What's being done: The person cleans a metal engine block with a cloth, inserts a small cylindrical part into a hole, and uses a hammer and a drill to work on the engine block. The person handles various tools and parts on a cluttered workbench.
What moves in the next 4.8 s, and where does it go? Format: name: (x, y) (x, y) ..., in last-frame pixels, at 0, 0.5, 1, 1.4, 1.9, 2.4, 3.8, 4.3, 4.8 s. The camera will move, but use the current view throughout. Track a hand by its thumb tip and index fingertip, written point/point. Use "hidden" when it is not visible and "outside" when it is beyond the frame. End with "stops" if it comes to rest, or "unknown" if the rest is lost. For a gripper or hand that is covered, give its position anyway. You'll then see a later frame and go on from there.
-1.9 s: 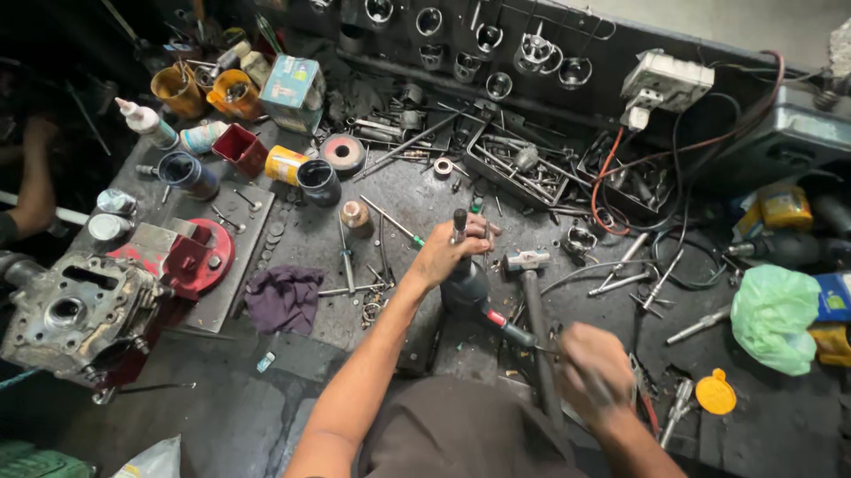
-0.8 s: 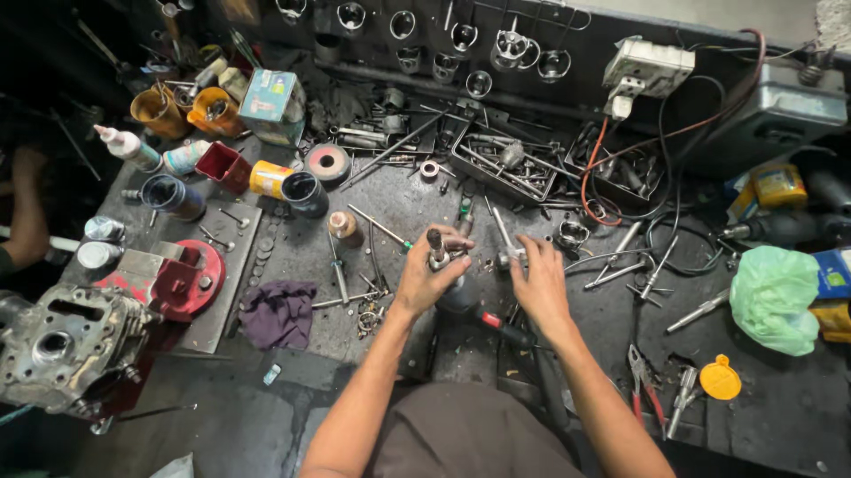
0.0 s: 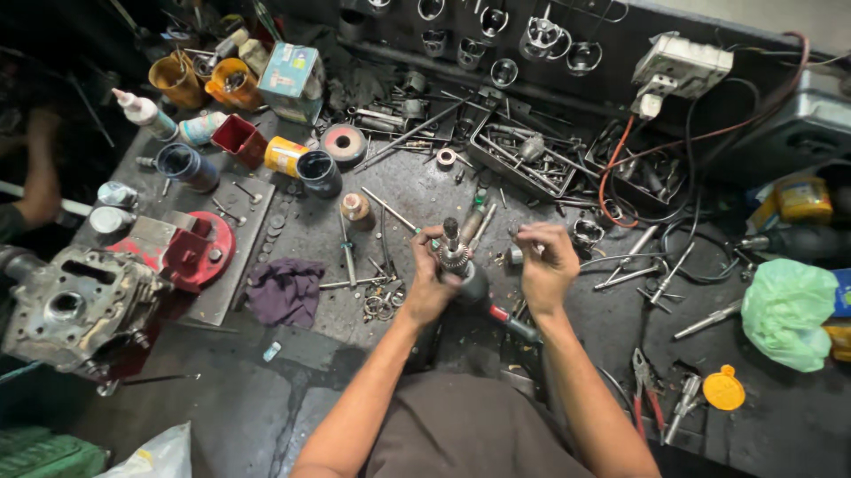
grey electric drill: (469, 283) (468, 285) (465, 282) (463, 280) (461, 280) (459, 282) (469, 291) (469, 300) (474, 307)
left hand: (453, 269)/(444, 233) (444, 272)/(461, 243) (458, 276)/(446, 244) (463, 274)/(454, 244) (447, 262)/(448, 228) (474, 296)/(433, 247) (443, 278)/(421, 236) (476, 287)/(431, 243) (471, 282)/(464, 276)
right hand: (515, 237)/(521, 236) (508, 265)/(514, 257) (476, 269)/(478, 249) (477, 262)/(480, 244) (476, 283)/(470, 278) (480, 259)/(471, 241) (546, 273)/(535, 262) (537, 321)/(556, 297) (552, 409)/(547, 401)

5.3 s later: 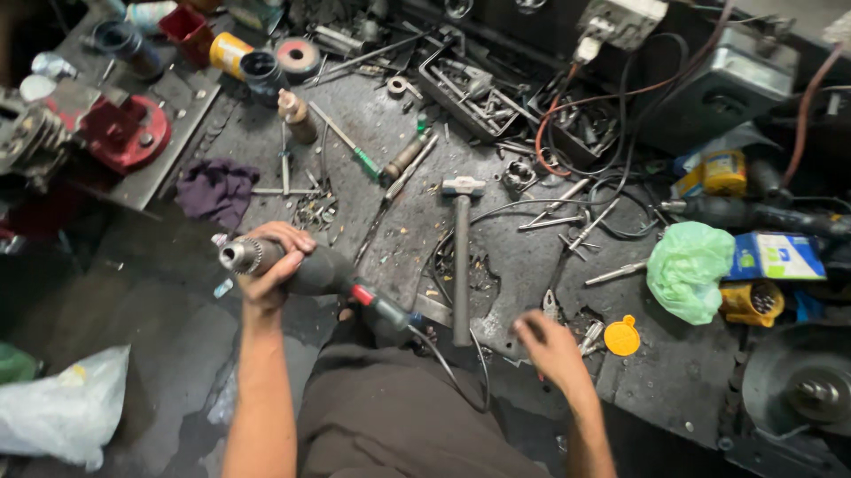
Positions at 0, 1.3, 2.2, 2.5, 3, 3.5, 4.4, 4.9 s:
grey electric drill: (316, 271) (72, 376) (281, 313) (267, 297) (247, 271) (217, 264) (195, 257) (192, 258)
long thin metal rod: (38, 218) (38, 218) (38, 218) (59, 208) (91, 210) (89, 207) (53, 195) (29, 182)
left hand: (297, 261)/(293, 252) (70, 359)/(59, 357) (110, 230)/(99, 209) (132, 212)/(140, 199) (161, 229)/(170, 222) (182, 217)/(186, 224) (130, 194)/(140, 207) (97, 168)/(103, 195)
right hand: (520, 324)/(519, 320) (361, 336)/(366, 326) (277, 363)/(283, 342) (276, 339)/(281, 323) (262, 308)/(266, 303) (240, 300)/(246, 293) (233, 291)/(240, 295) (245, 296)/(249, 290)

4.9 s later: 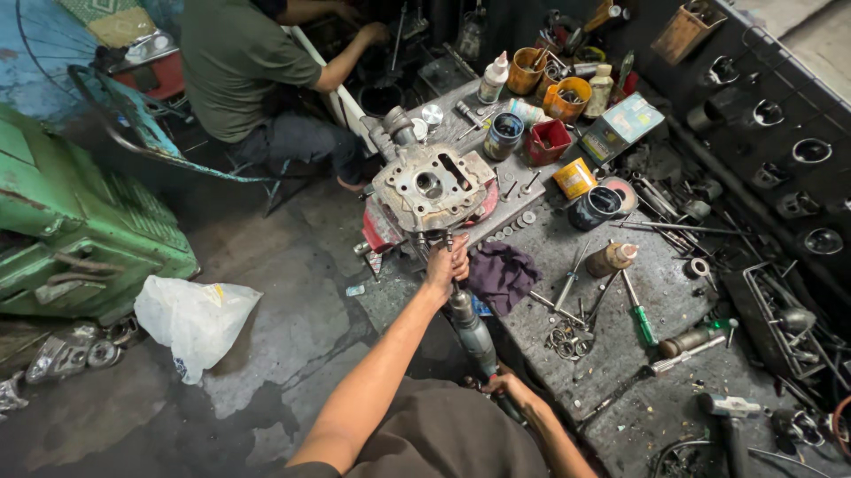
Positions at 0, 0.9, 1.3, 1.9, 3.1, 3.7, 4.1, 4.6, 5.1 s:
left hand: (463, 235)/(452, 257) (451, 243)/(461, 244) (443, 240)/(463, 248) (450, 249)/(463, 254) (443, 246)/(461, 250) (452, 250)/(463, 256) (459, 252)/(465, 259) stops

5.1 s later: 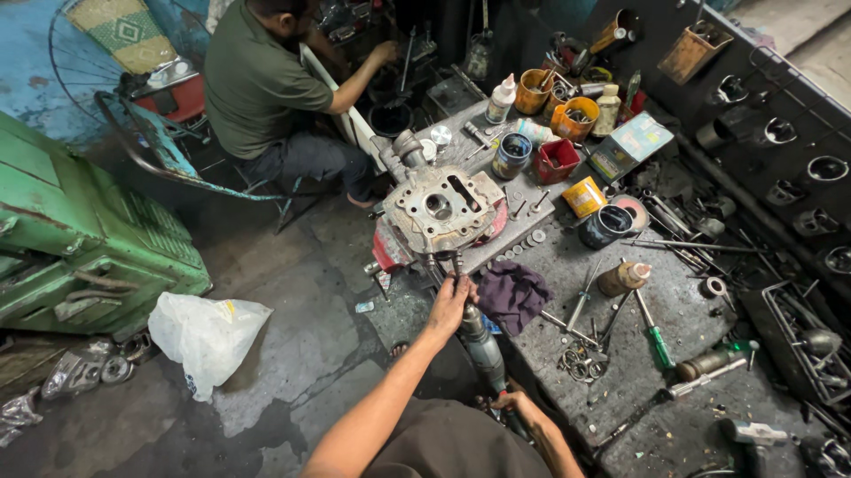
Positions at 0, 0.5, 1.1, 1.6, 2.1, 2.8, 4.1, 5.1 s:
long thin metal rod: (460, 271) (458, 273) (459, 273) (464, 287) (464, 287) (464, 279) (460, 292) (460, 281)
left hand: (467, 277)/(471, 284) (458, 277)/(472, 283) (460, 276)/(470, 270) (455, 279)/(457, 274) (458, 284)/(460, 279) (468, 291)/(466, 280) (471, 355)/(473, 325) (479, 339)/(471, 301)
right hand: (490, 396)/(485, 392) (485, 399)/(490, 403) (489, 401)/(489, 407) (488, 403)/(487, 405) (488, 404)/(489, 407) (489, 409)/(488, 414) (491, 384)/(489, 403) (489, 398)/(480, 401)

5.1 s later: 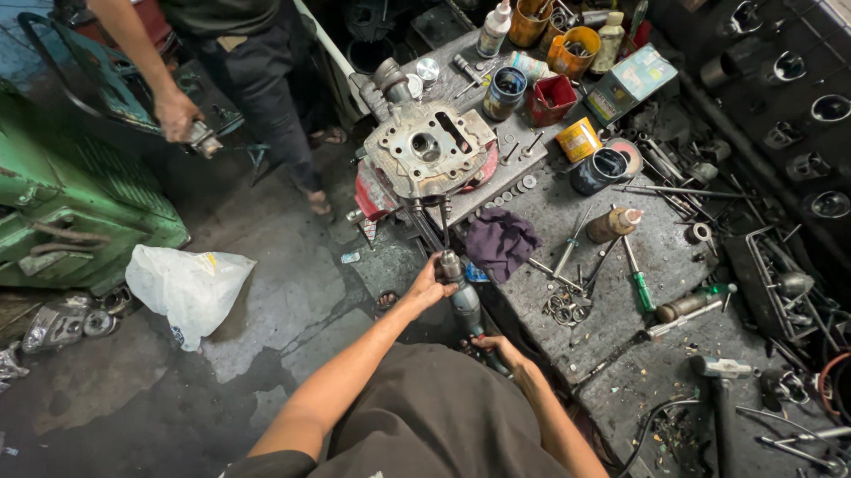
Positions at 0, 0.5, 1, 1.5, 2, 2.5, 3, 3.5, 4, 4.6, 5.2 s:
left hand: (464, 284)/(456, 247) (462, 274)/(452, 232) (462, 274)/(451, 234) (460, 278)/(457, 242) (471, 261)/(465, 250) (473, 247)/(466, 248) (468, 223)/(467, 240) (470, 226)/(466, 244) (457, 214)/(461, 222) (446, 203)/(458, 212) (450, 245)/(457, 237)
right hand: (473, 340)/(464, 343) (466, 324)/(459, 325) (454, 318)/(477, 297) (474, 328)/(469, 305) (471, 325)/(470, 302) (470, 326)/(467, 310) (472, 327)/(468, 298) (473, 330)/(467, 303) (477, 330)/(468, 304) (478, 330)/(471, 306) (471, 326)/(470, 306)

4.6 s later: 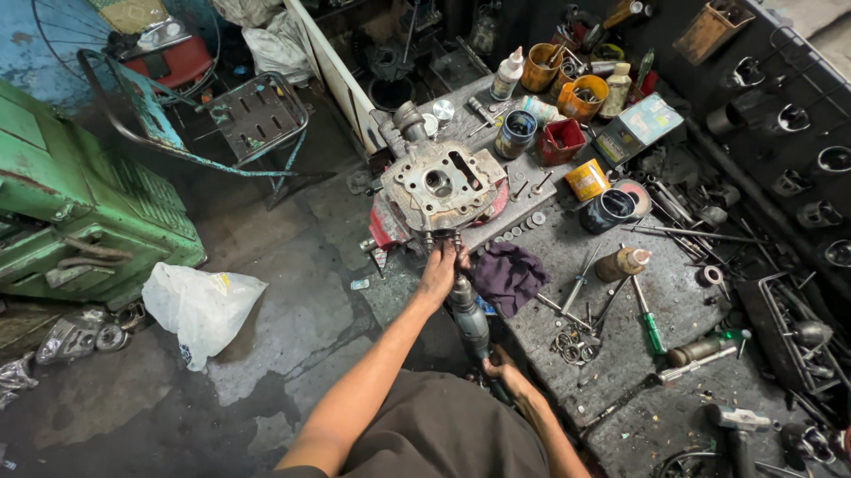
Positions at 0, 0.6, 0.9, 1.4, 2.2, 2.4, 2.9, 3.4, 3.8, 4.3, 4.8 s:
grey electric drill: (471, 321) (469, 325) (470, 323) (471, 335) (472, 344) (471, 343) (473, 330) (472, 320) stops
long thin metal rod: (455, 248) (454, 259) (458, 263) (457, 278) (457, 291) (458, 291) (447, 268) (445, 252) (445, 251) (450, 253) (455, 259)
left hand: (453, 237)/(465, 246) (456, 278)/(463, 271) (463, 325)/(468, 299) (456, 330)/(462, 309) (457, 329)/(462, 315) (457, 328)/(460, 312) (464, 318)/(457, 306) (469, 308)/(461, 296) (468, 304)/(460, 295) (468, 304)/(465, 292) (469, 306)/(466, 289)
right hand: (482, 366)/(475, 340) (475, 361)/(474, 340) (475, 358)/(481, 337) (477, 369)/(481, 345) (478, 374)/(487, 362) (481, 376)/(490, 365) (484, 359)/(493, 345) (481, 347)/(482, 328) (486, 351)/(480, 341) (486, 352)/(485, 334) (483, 348)/(499, 333)

